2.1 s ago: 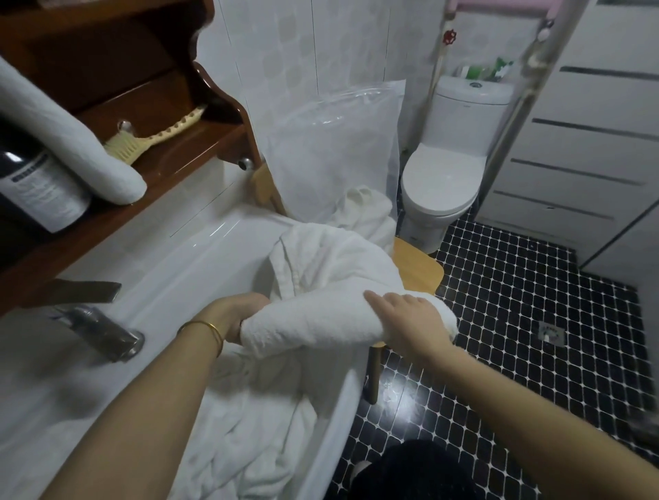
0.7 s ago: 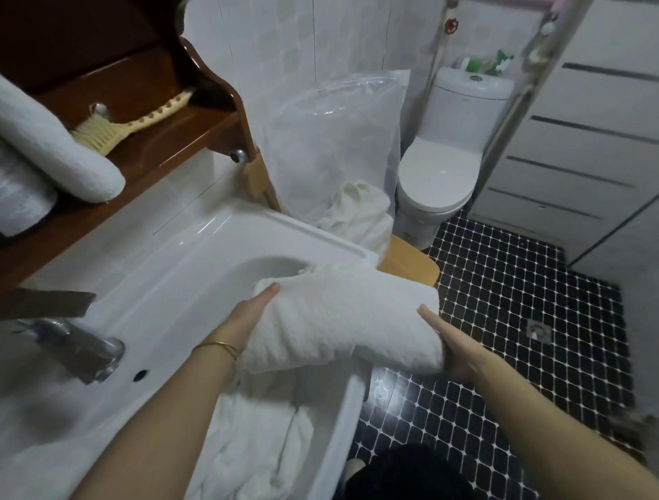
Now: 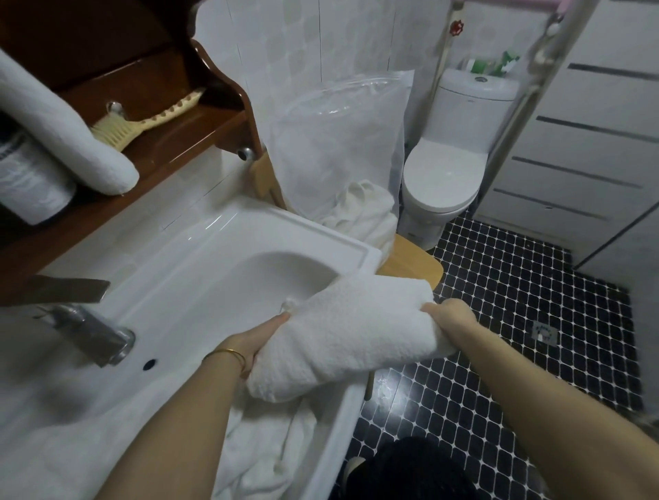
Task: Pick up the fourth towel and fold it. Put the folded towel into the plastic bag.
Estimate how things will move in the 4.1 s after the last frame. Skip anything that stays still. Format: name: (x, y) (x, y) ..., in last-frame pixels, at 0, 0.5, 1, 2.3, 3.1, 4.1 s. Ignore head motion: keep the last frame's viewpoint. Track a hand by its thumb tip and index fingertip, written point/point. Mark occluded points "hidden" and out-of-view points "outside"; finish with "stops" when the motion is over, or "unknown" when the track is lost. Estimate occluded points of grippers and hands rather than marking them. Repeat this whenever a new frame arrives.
white terry towel: (348, 333) (349, 339) (338, 335) (427, 77) outside (357, 175)
translucent plastic zip bag: (342, 155) (342, 155) (342, 155) (331, 145) (360, 174) (362, 134)
left hand: (293, 308)/(301, 341) (292, 323)/(308, 346) (278, 307)/(295, 318) (301, 61)/(304, 47) (280, 135)/(281, 130) (291, 125)/(291, 105)
right hand: (423, 308)/(429, 318) (348, 306)/(341, 295) (349, 303)/(350, 297) (416, 41)/(408, 26) outside (334, 163)/(333, 167)

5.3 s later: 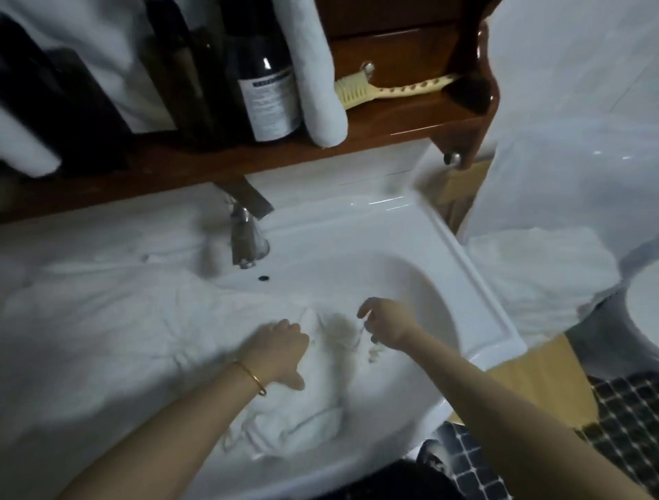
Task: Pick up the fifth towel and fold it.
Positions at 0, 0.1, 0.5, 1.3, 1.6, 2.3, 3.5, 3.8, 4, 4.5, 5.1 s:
white towel with embroidered characters: (299, 381) (295, 388) (279, 367) (383, 324) (357, 335) (406, 328) (421, 339) (402, 341) (411, 340) (407, 263) (402, 251)
left hand: (301, 379)/(297, 346) (297, 362)/(302, 342) (332, 260)/(332, 259) (435, 190)/(444, 184) (376, 189)/(387, 198) (457, 235)/(461, 218) (435, 228)/(397, 214) (504, 171)/(492, 138) (535, 192)/(521, 202) outside outside
right hand: (374, 323)/(360, 318) (361, 342)/(348, 337) (313, 316)/(318, 297) (554, 234)/(556, 238) (443, 248)/(430, 244) (514, 221)/(520, 210) (551, 220)/(549, 199) (570, 206)/(608, 168) (576, 154)/(641, 127) (520, 190)/(517, 210) (467, 222)/(461, 223)

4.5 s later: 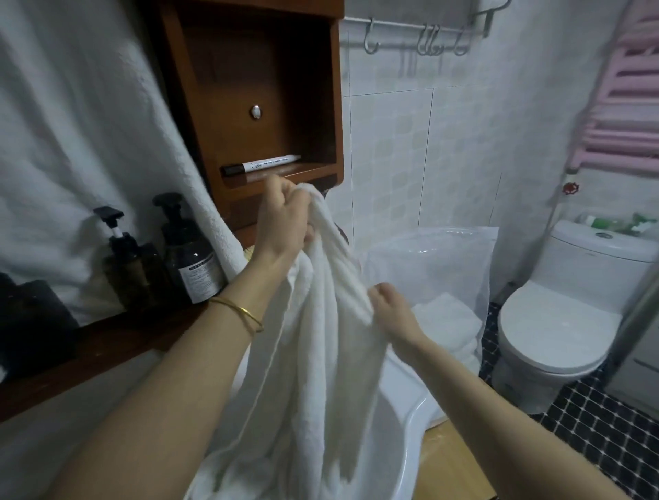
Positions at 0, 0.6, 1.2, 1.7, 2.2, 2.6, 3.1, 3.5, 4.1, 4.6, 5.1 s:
white towel with embroidered characters: (319, 356) (314, 348) (384, 331) (365, 336) (403, 363) (356, 440) (351, 445) (345, 446) (349, 443) (355, 366) (361, 309)
left hand: (304, 196)/(302, 196) (311, 171)/(319, 167) (375, 212)/(381, 202) (355, 183)/(344, 188) (392, 274)/(372, 244) (330, 347)/(348, 351) (324, 363)/(319, 358) (330, 378)/(328, 355) (341, 356)/(339, 340) (365, 234)/(380, 229) (335, 124)/(358, 103)
right hand: (370, 290)/(373, 301) (351, 317)/(347, 319) (393, 155)/(386, 166) (435, 324)/(447, 335) (461, 285)/(458, 266) (389, 361)/(378, 340) (359, 361)/(375, 363) (350, 352)/(364, 344) (360, 340)/(364, 344) (379, 268)/(377, 270) (394, 268)/(389, 284)

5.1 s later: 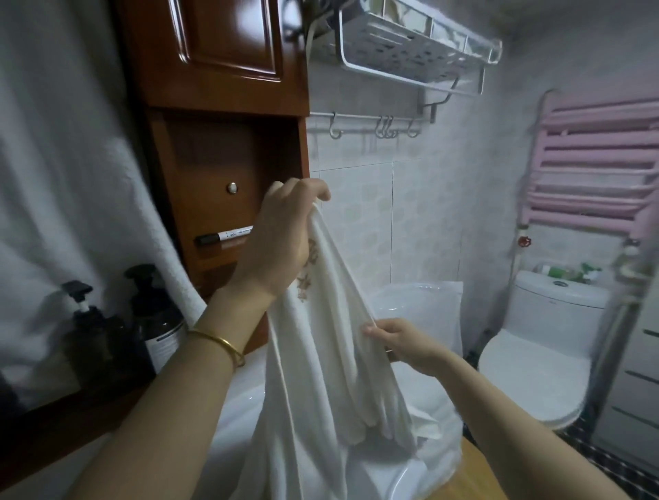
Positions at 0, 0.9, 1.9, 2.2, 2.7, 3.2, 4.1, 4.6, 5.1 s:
white towel with embroidered characters: (329, 376) (336, 389) (332, 394) (345, 409) (333, 412) (315, 390) (372, 267) (382, 359) (391, 447)
left hand: (298, 209)/(318, 192) (301, 213)/(321, 204) (291, 260)/(292, 253) (364, 305)/(356, 296) (319, 270)/(328, 277) (283, 254)/(291, 258) (251, 101)/(258, 104) (308, 234)/(308, 248) (373, 331)/(363, 327)
right hand: (363, 329)/(359, 346) (379, 329)/(386, 330) (407, 284)/(411, 290) (360, 299)/(360, 297) (374, 373)/(380, 362) (407, 406)/(402, 390) (516, 133)/(519, 133) (477, 246)/(483, 246) (409, 343)/(404, 337)

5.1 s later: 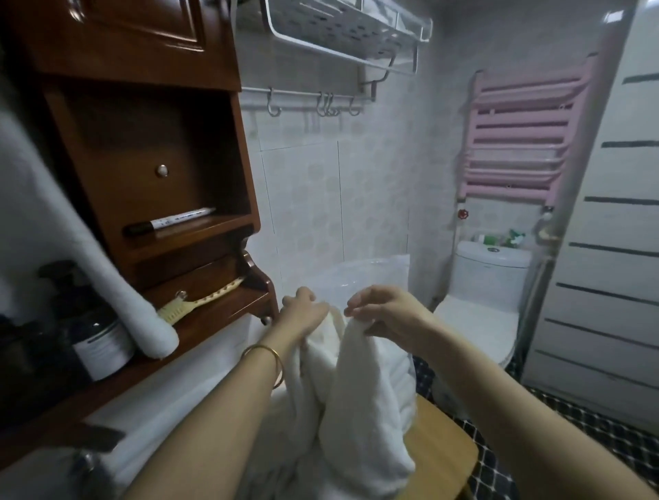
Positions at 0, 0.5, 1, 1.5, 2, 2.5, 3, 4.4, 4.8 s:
white towel with embroidered characters: (345, 412) (325, 441) (329, 449) (324, 452) (322, 452) (325, 453) (328, 452) (301, 397) (318, 323)
left hand: (323, 308)/(314, 306) (309, 354)/(313, 344) (309, 358)/(312, 340) (315, 371)/(308, 355) (317, 371)/(317, 360) (308, 366)/(322, 357) (317, 372)/(324, 355) (231, 245)/(245, 230) (249, 149)/(269, 137)
right hand: (356, 315)/(350, 310) (325, 359)/(325, 362) (308, 363)/(317, 359) (311, 369)/(317, 363) (312, 369)/(319, 362) (314, 373)/(319, 365) (312, 366)/(331, 357) (376, 322)/(387, 328) (402, 256)/(399, 257)

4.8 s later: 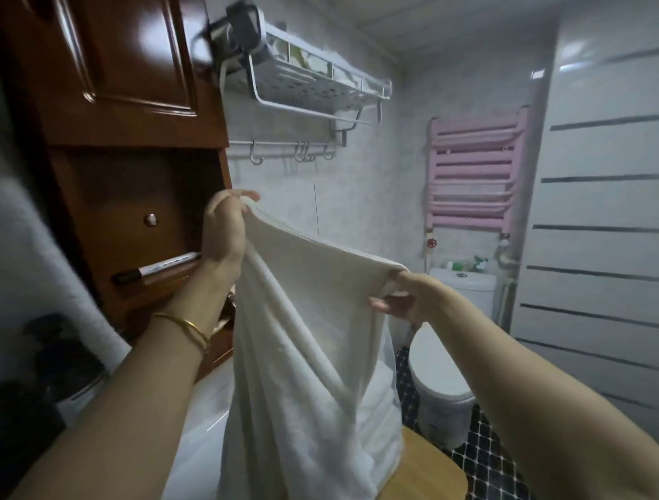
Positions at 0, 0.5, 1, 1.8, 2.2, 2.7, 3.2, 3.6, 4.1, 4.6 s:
white towel with embroidered characters: (309, 361) (388, 270) (625, 274) (639, 433) (606, 436) (599, 425) (547, 432) (526, 449) outside outside
left hand: (244, 208)/(262, 197) (285, 126)/(299, 100) (452, 132)/(472, 115) (537, 263)/(567, 256) (500, 259)/(507, 265) (497, 267)/(509, 261) (491, 274)/(510, 274) (458, 292)/(466, 290) (442, 390)/(437, 398) (431, 406)/(433, 412)
right hand: (381, 291)/(378, 293) (513, 109)/(517, 107) outside outside outside outside outside outside/(657, 413) outside outside/(650, 499)

